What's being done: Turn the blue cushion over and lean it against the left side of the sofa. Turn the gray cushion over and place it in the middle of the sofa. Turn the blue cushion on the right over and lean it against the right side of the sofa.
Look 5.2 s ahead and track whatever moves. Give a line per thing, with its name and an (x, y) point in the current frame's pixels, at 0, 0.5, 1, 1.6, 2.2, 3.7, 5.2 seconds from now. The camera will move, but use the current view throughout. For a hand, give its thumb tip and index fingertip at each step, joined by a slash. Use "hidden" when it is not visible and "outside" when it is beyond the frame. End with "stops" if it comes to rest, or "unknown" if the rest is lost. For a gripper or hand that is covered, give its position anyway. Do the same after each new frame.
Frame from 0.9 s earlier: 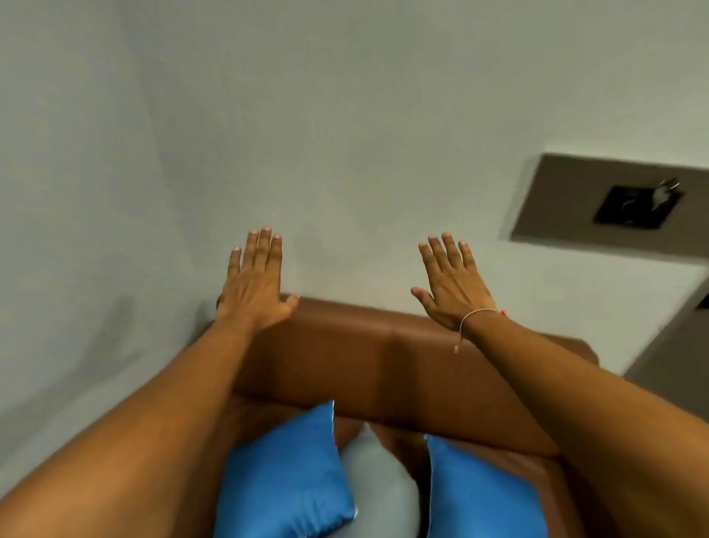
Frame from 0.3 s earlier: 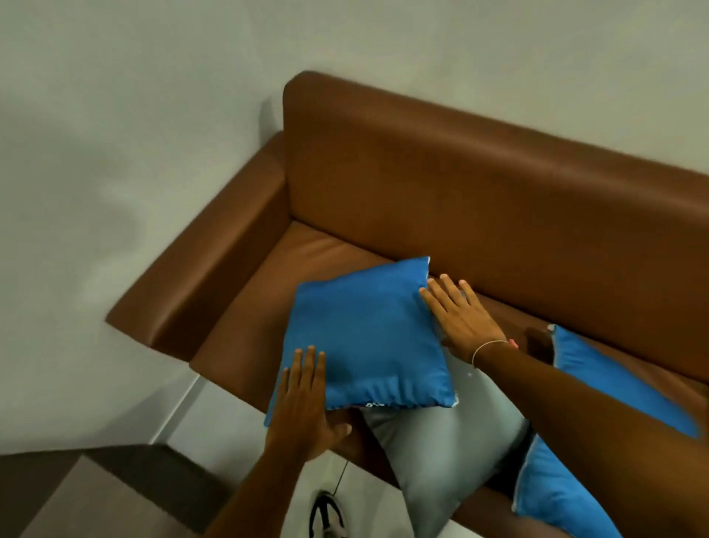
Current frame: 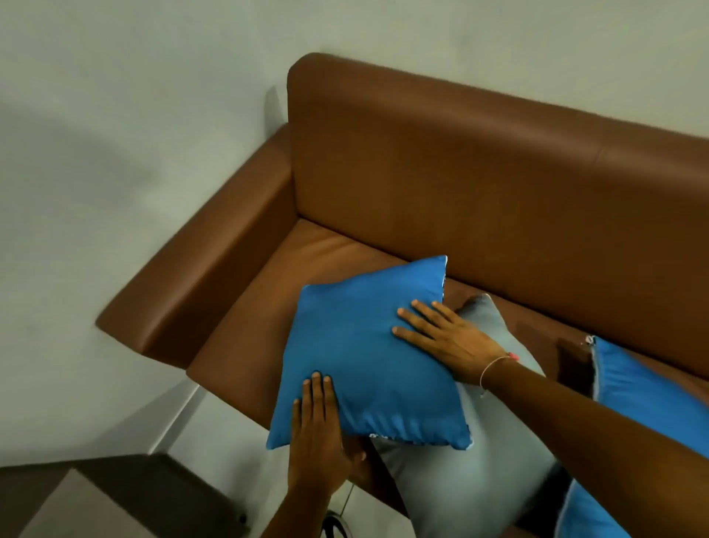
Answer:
blue cushion with navy fan-patterned side: (369, 355) (334, 295) (339, 178) (340, 189) stops
gray cushion with cream floral side: (482, 444) (482, 444) (482, 444) (482, 444) (472, 415) (543, 256) (543, 256)
blue cushion with navy fan-patterned side: (648, 433) (648, 433) (648, 433) (648, 433) (648, 433) (648, 433) outside
left hand: (367, 435)/(321, 375) (302, 312)/(306, 294) (299, 155)/(303, 145) (326, 227)/(321, 189) (401, 478)/(420, 410) (534, 251)/(539, 207) outside
right hand: (436, 356)/(397, 322) (412, 295)/(398, 273) (368, 132)/(379, 132) (421, 208)/(440, 187) (493, 523)/(513, 470) (671, 260)/(699, 243) outside

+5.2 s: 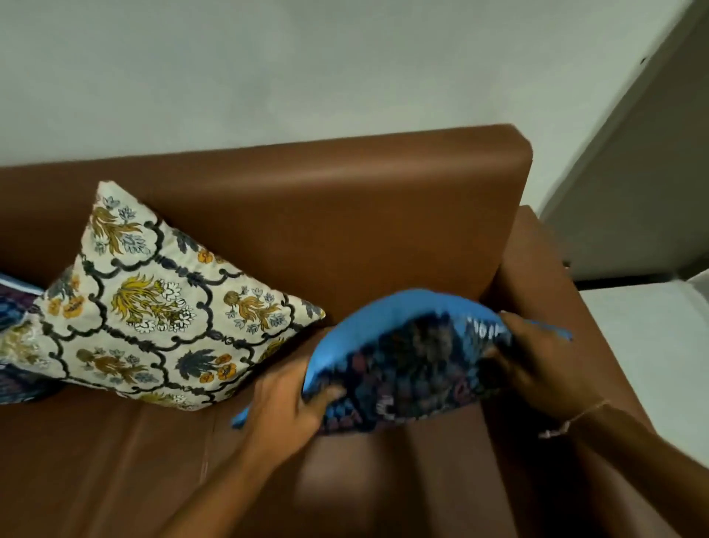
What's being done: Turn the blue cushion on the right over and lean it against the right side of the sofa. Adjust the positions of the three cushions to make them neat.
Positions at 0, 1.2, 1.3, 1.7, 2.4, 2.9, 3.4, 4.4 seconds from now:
blue cushion with navy fan-patterned side: (18, 333) (18, 333) (18, 333) outside outside outside outside hidden
gray cushion with cream floral side: (155, 308) (155, 308) (155, 308) (155, 308) (155, 308) (158, 309) (161, 299) (162, 293)
blue cushion with navy fan-patterned side: (408, 361) (358, 318) (358, 318) (358, 318) (358, 318) (358, 318) (358, 318) (432, 267)
left hand: (340, 387)/(330, 370) outside outside outside outside (115, 350)/(91, 295) (133, 331)/(98, 274) (387, 306)/(354, 240)
right hand: (482, 337)/(477, 321) (67, 228)/(110, 179) outside/(1, 210) outside/(2, 263) outside (215, 334)/(243, 267) (231, 311)/(240, 260) (496, 297)/(515, 256)

